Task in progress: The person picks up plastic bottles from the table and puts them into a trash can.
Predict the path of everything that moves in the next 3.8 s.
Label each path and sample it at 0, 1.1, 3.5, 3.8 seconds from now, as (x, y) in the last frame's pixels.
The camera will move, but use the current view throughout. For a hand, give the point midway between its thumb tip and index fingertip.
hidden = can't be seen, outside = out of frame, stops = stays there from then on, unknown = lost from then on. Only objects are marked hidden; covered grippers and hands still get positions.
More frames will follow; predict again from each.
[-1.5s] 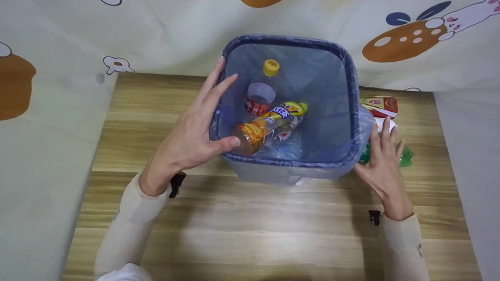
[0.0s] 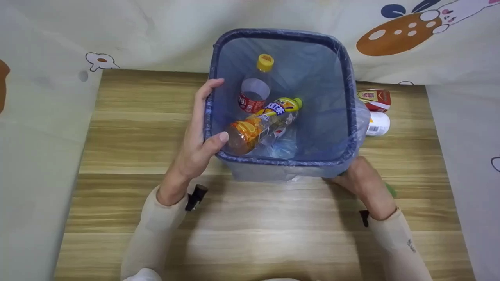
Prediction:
green plastic bottle with yellow cap: (388, 190) (409, 140) hidden hidden
right hand: (328, 161) (392, 129) unknown

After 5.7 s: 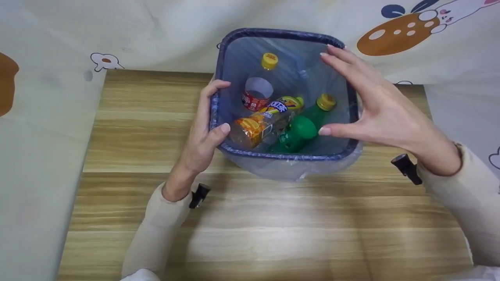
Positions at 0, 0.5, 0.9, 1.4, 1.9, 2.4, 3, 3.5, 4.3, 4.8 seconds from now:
right hand: (320, 99) (360, 88) (380, 89) (379, 94) (368, 103) (354, 113) (351, 122) (349, 130) (356, 135) (359, 118)

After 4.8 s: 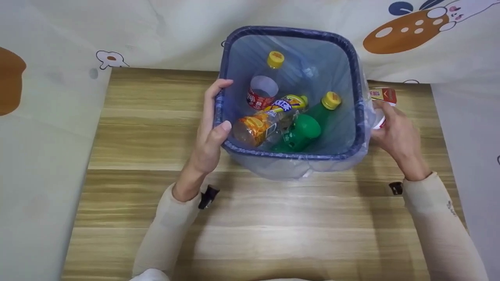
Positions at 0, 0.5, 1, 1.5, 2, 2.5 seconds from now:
clear bottle with white label and yellow V: (378, 118) (391, 111) (411, 82) (413, 73) (396, 49) (381, 45)
right hand: (364, 117) (376, 108) (397, 82) (400, 71) (386, 44) (373, 43)

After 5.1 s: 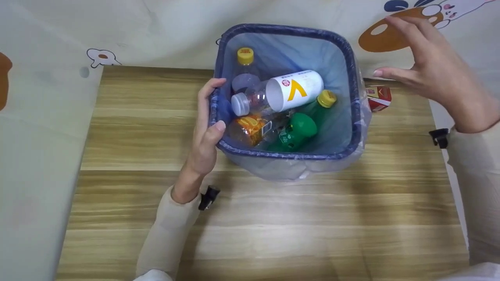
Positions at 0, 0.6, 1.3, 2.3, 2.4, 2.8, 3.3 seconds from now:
bottle with red and gold label and white cap: (376, 97) (376, 97) (376, 97) (384, 103) (384, 103) stops

